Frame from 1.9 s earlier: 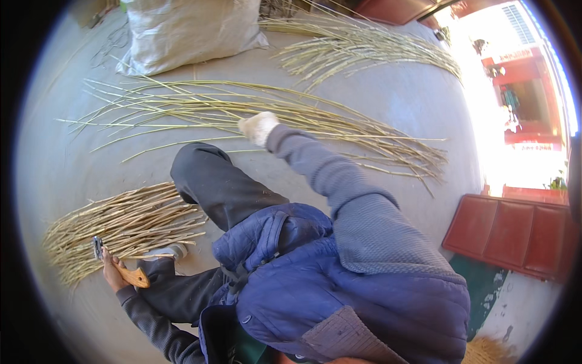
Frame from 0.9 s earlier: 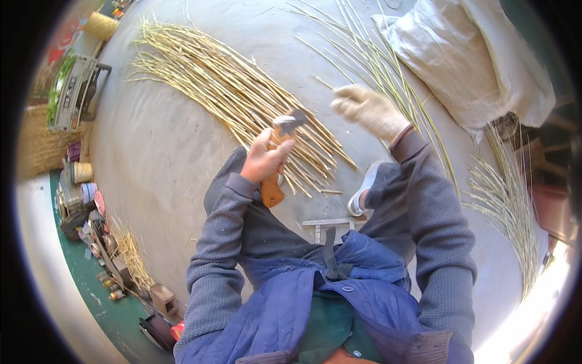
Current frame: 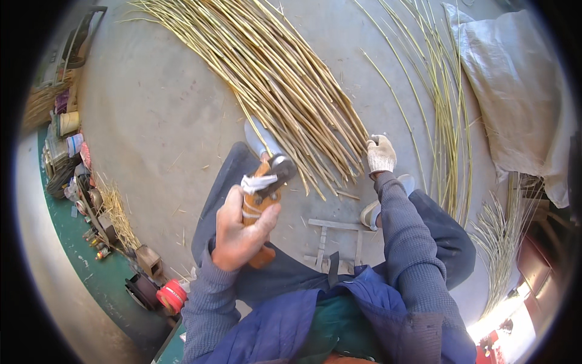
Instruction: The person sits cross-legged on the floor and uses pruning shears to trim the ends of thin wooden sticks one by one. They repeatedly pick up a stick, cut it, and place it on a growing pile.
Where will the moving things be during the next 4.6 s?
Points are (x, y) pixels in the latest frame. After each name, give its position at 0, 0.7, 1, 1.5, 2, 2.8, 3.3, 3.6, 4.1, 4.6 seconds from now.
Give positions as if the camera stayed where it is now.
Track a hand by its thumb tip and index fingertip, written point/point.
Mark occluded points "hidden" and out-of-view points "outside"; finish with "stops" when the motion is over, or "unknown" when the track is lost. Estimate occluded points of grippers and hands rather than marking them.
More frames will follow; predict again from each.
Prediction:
wooden-handled cutting tool: (262, 202) (268, 206) (265, 199) (265, 197) (277, 210) (275, 193) (270, 183) (267, 206) (285, 324) (282, 320)
thin wooden stick: hidden hidden hidden (291, 40) (310, 29) outside (190, 291) (260, 323) (291, 146) (288, 132)
left hand: (277, 206)/(264, 195) (286, 217)/(269, 205) (283, 204)/(269, 185) (285, 205)/(269, 185) (289, 226)/(276, 207) (296, 199)/(274, 183) (293, 174)/(276, 170) (287, 200)/(277, 190) (303, 334)/(304, 313) (300, 327)/(290, 314)
right hand: (368, 141)/(374, 136) (365, 125)/(364, 125) (353, 157)/(356, 156) (359, 172)/(364, 172) (382, 114)/(388, 113) (451, 109)/(438, 114) (376, 200)/(350, 201) (358, 256)/(336, 249) (281, 259)/(264, 236) (235, 306)/(249, 270)

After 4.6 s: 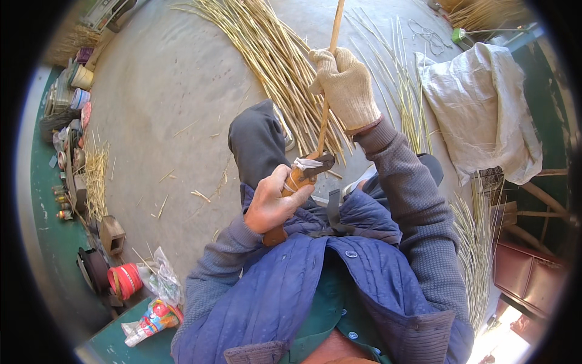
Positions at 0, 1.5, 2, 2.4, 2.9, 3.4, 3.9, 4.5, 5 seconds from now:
wooden-handled cutting tool: (294, 187) (340, 87) (256, 53) (345, 115) (312, 80) (342, 127) (295, 83) (354, 119) (289, 49)
thin wooden stick: (334, 44) (354, 25) (485, 79) (370, 75) (483, 96) (402, 113) (443, 127) (402, 98) (539, 120)
left hand: (312, 191)/(302, 182) (362, 80)/(353, 75) (260, 21)/(261, 28) (359, 90)/(356, 96) (327, 51)/(325, 55) (355, 104)/(352, 109) (302, 55)/(300, 64) (370, 97)/(367, 101) (299, 21)/(296, 30)
right hand: (319, 55)/(318, 63) (373, 93)/(372, 81) (407, 234)/(404, 231) (373, 130)/(372, 133) (404, 226)/(403, 220) (384, 172)/(382, 175) (388, 217)/(389, 212) (387, 157)/(387, 163) (404, 253)/(403, 248)

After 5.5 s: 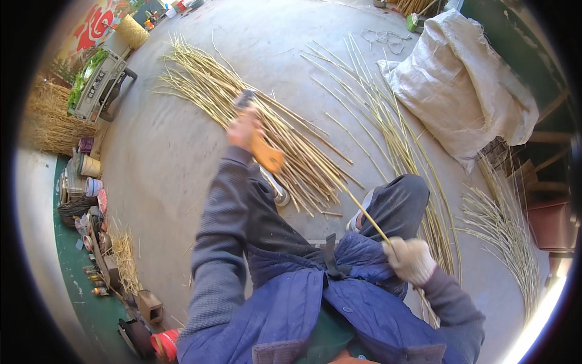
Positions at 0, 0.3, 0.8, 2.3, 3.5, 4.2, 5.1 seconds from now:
wooden-handled cutting tool: (254, 135) (175, 118) (191, 137) (251, 161) (244, 166) (259, 179) (279, 243)
thin wooden stick: (332, 173) (319, 184) (437, 176) hidden hidden hidden hidden
thin wooden stick: hidden hidden hidden hidden (266, 112) (272, 96) (299, 112)
left hand: (255, 107)/(254, 116) (171, 98)/(171, 104) (190, 116)/(190, 122) (255, 143)/(257, 149) (248, 155)/(251, 160) (267, 161)/(269, 161) (292, 250)/(288, 234)
right hand: (388, 249)/(392, 248) (427, 288)/(427, 287) (454, 237)/(454, 236) (366, 136)/(374, 137) (301, 147)/(305, 149) (276, 100)/(270, 117) (268, 7)/(252, 13)

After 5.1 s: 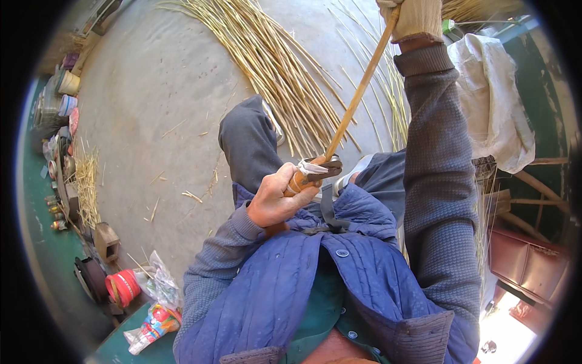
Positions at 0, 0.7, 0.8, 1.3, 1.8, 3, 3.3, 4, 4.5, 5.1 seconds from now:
wooden-handled cutting tool: (299, 182) (295, 176) (291, 134) (333, 77) (241, 27) (310, 100) (248, 61) (256, 57) (199, 32) (241, 45)
thin wooden stick: (379, 50) (393, 44) (349, 46) (355, 16) (311, 68) (332, 90) (316, 108) (332, 114) (329, 144) (436, 186)
left hand: (313, 192)/(311, 173) (310, 184)/(298, 168) (310, 145)/(292, 133) (356, 67)/(345, 64) outside/(246, 1) (317, 67)/(317, 78) (252, 34)/(252, 43) (263, 30)/(261, 40) (204, 8)/(201, 16) (251, 27)/(251, 31)
right hand: outside outside outside (346, 93)/(346, 79) (407, 230)/(404, 224) (373, 175)/(375, 168) (405, 247)/(405, 245) (412, 246)/(411, 244) (436, 277)/(435, 279) (448, 253)/(447, 251)

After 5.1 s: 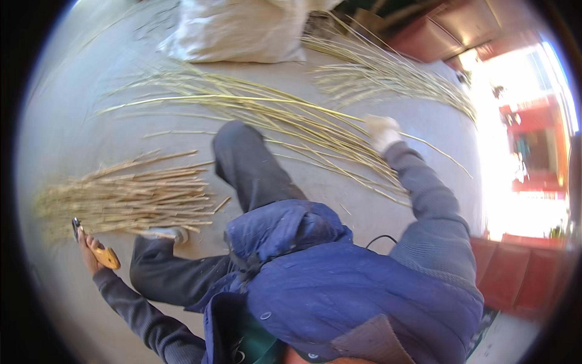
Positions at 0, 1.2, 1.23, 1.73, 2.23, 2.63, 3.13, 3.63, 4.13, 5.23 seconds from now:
wooden-handled cutting tool: (91, 246) (143, 228) (142, 229) (146, 251) (126, 260) (127, 255) (126, 256) (123, 247) (139, 248) (181, 282)
thin wooden stick: hidden hidden hidden hidden hidden (114, 188) (114, 200) (87, 177) (83, 157) (82, 217)
left hand: (78, 231)/(81, 232) (134, 209)/(136, 211) (137, 209)/(138, 211) (148, 234)/(148, 234) (124, 250)/(122, 251) (128, 248)/(129, 256) (122, 245)/(123, 248) (110, 233)/(115, 237) (127, 231)/(130, 231) (191, 275)/(183, 281)
right hand: (371, 125)/(369, 124) (191, 109)/(192, 105) (169, 128)/(171, 123) (136, 216)/(137, 217) (159, 195)/(160, 187) (153, 189)/(155, 185) (172, 205)/(181, 209) (130, 182)/(142, 188) (132, 178)/(138, 193) (94, 242)/(103, 233)

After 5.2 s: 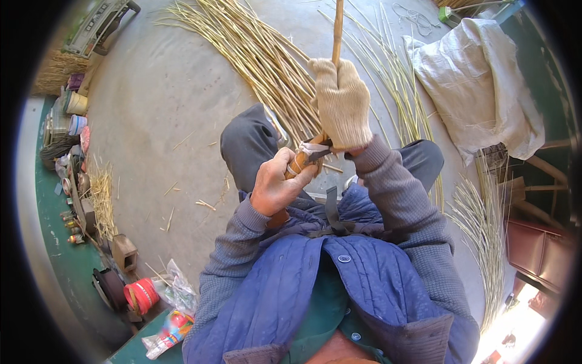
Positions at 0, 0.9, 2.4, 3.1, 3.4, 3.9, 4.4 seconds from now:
wooden-handled cutting tool: (297, 166) (310, 121) (251, 66) (249, 63) (317, 87) (299, 66) (261, 40)
thin wooden stick: (337, 41) (335, 32) (320, 97) (321, 110) (363, 104) (356, 100) (361, 110)
left hand: (314, 173)/(298, 167) (330, 128)/(316, 122) (256, 37)/(259, 45) (254, 40)/(256, 48) (321, 57)/(321, 64) (311, 41)/(310, 50) (268, 14)/(268, 20)
right hand: (322, 59)/(322, 67) (369, 51)/(357, 44) (418, 237)/(418, 234) (415, 249)/(417, 248) (414, 220)/(413, 212) (415, 200)/(417, 201) (431, 249)/(431, 243)

